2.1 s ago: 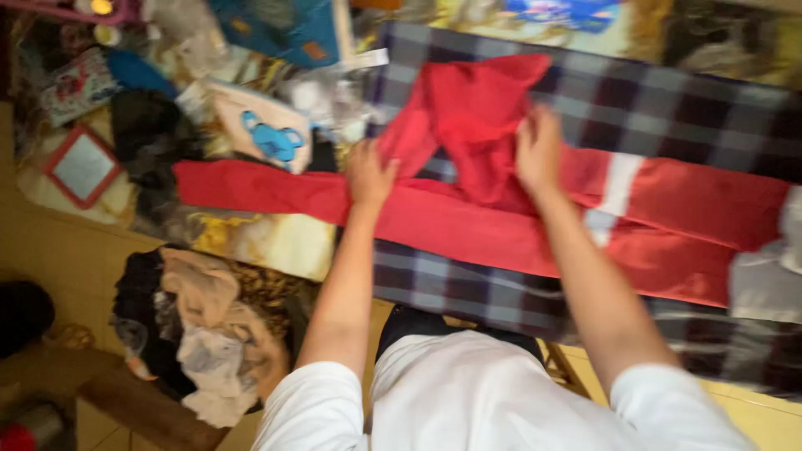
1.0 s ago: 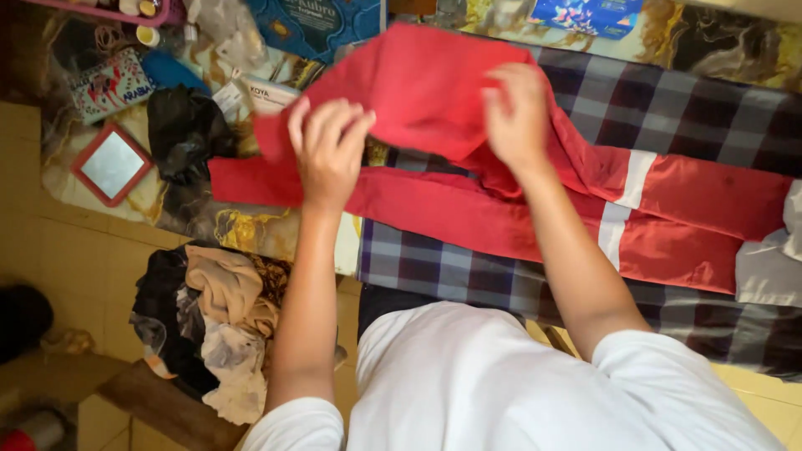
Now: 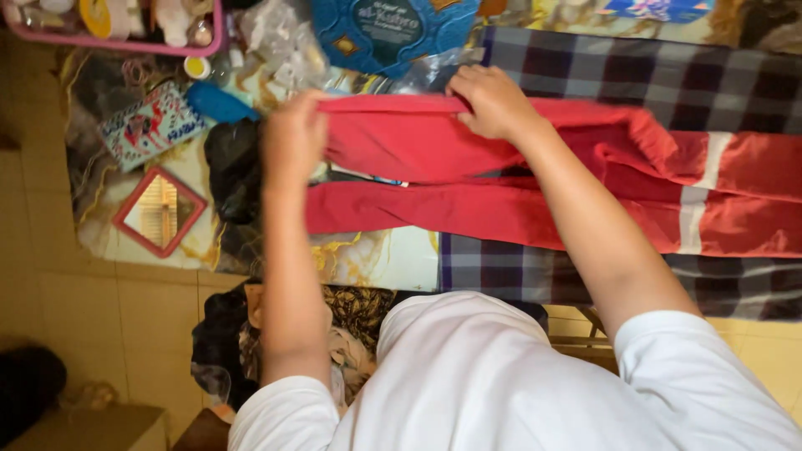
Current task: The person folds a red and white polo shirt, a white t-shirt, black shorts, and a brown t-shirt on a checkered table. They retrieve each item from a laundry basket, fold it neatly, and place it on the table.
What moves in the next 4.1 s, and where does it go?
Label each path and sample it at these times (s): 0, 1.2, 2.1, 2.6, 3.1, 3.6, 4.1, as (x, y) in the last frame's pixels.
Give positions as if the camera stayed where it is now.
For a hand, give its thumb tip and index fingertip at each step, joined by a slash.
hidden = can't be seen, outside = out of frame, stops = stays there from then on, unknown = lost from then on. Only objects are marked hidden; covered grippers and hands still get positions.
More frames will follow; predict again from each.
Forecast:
red and white collared shirt: (589, 169) (565, 187) (580, 190) (542, 198) (542, 181) (567, 189) (586, 196)
left hand: (322, 116)/(325, 100) (267, 105)/(273, 86) (305, 125)/(303, 107) (280, 147)/(281, 146) (346, 160)/(341, 136) (303, 143)/(304, 136) (317, 169)/(317, 157)
right hand: (463, 118)/(458, 99) (619, 149)/(616, 126) (496, 169)/(498, 144) (493, 135)/(495, 134) (468, 178)/(476, 149) (513, 172)/(514, 159) (521, 198)/(530, 180)

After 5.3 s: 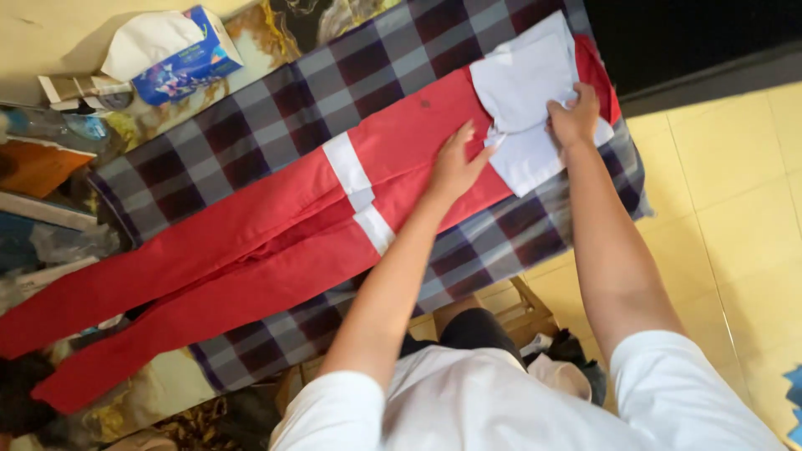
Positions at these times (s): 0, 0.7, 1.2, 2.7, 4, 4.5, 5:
red and white collared shirt: (332, 219) (326, 200) (263, 240) (356, 185) (349, 199) (304, 241) (279, 233)
left hand: (492, 146)/(471, 120) (383, 230)/(374, 210) (138, 351)/(142, 347) (289, 268)/(320, 258) (223, 298)/(233, 290) (156, 297)/(171, 281) (61, 348)/(75, 339)
right hand: (559, 104)/(578, 86) (496, 134)/(501, 100) (301, 240)/(301, 223) (476, 169)/(479, 136) (370, 228)/(358, 213) (134, 325)/(80, 315) (112, 317)/(63, 305)

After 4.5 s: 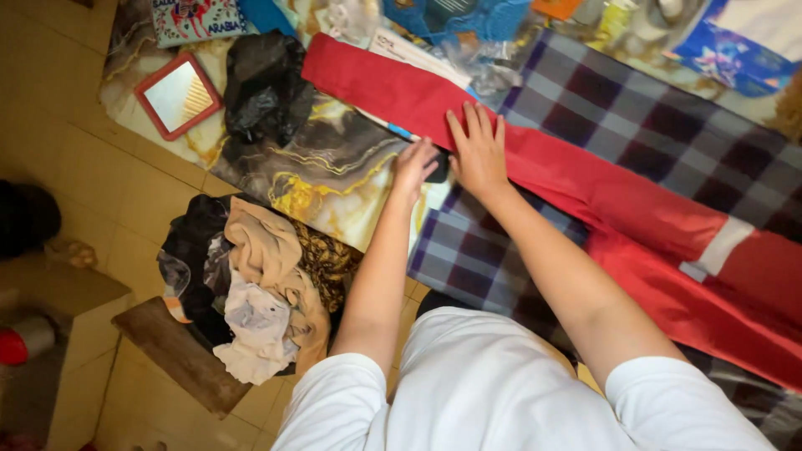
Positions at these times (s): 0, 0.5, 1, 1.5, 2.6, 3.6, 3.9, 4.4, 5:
red and white collared shirt: (627, 238) (598, 208) (608, 207) (642, 236) (684, 263) (694, 254) (710, 252) (793, 297) (774, 294)
left hand: (425, 141)/(430, 138) (321, 95)/(322, 98) (329, 65)/(309, 75) (359, 57)/(351, 50) (652, 216)/(634, 185) (562, 185)/(541, 157) (584, 187)/(575, 160) outside outside
right hand: (452, 158)/(450, 112) (448, 135)/(440, 90) (445, 139)/(458, 100) (553, 190)/(572, 159) outside (801, 301)/outside (774, 301)/outside outside outside

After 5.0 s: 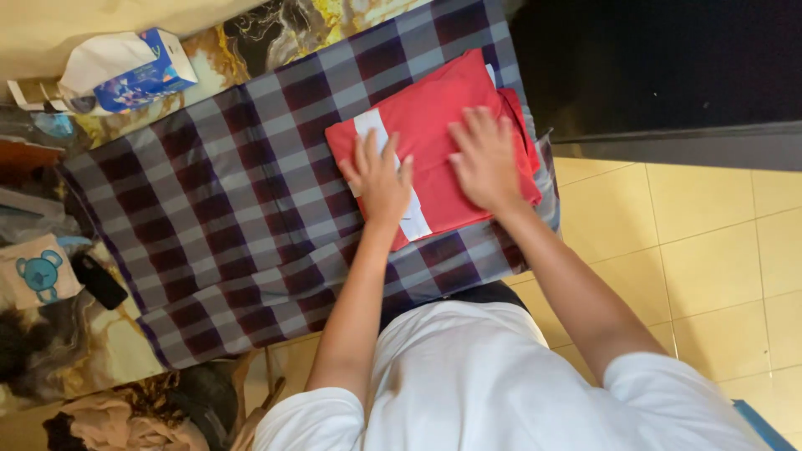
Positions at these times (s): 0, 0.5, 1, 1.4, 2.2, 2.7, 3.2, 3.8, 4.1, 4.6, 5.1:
red and white collared shirt: (435, 153) (445, 144) (416, 155) (419, 161) (425, 306) (529, 400) outside stops
left hand: (411, 161)/(395, 137) (371, 174)/(345, 159) (367, 173)/(343, 143) (486, 306)/(487, 244) outside outside outside/(458, 433) (349, 425)/(340, 408) outside outside outside
right hand: (459, 152)/(463, 125) (470, 127)/(481, 94) (456, 145)/(463, 122) (429, 191)/(414, 181) (410, 314)/(400, 305) (444, 401)/(432, 389) (494, 445)/(479, 432) (362, 401)/(358, 390) outside outside outside

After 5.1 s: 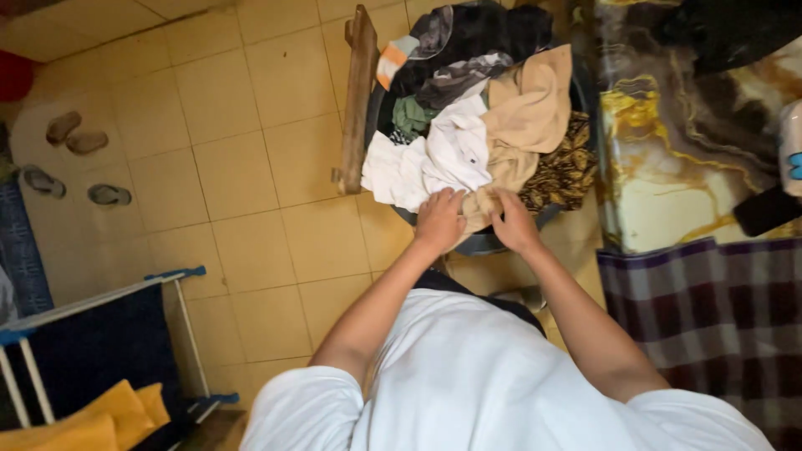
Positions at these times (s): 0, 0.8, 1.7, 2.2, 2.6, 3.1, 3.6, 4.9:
left hand: (463, 222)/(463, 193) (570, 282)/(586, 258) outside (546, 450)/(532, 441) (522, 424)/(502, 425) (502, 423)/(487, 428) (514, 404)/(502, 404) (522, 422)/(514, 421)
right hand: (492, 213)/(495, 191) (596, 269)/(616, 251) outside outside outside outside outside outside

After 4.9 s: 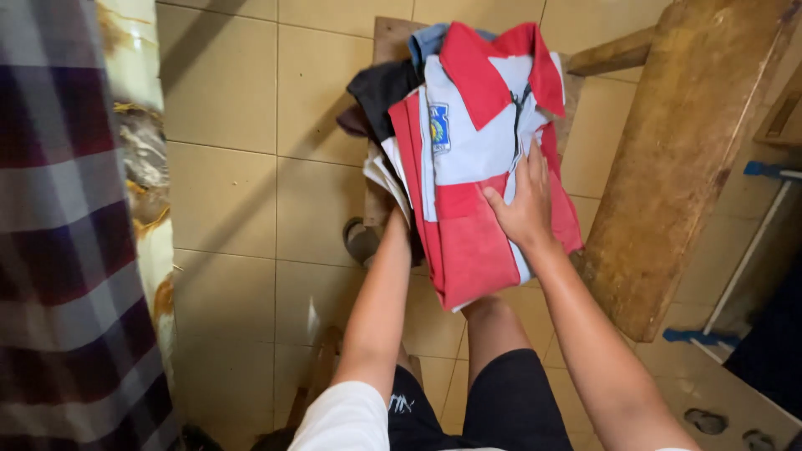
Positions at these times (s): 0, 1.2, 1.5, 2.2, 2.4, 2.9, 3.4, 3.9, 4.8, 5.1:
red and white collared shirt: (491, 169) hidden hidden hidden hidden hidden hidden outside stops
stack of folded clothes: (470, 173) hidden hidden hidden hidden hidden hidden outside stops
left hand: (411, 153)/(420, 149) outside outside unknown

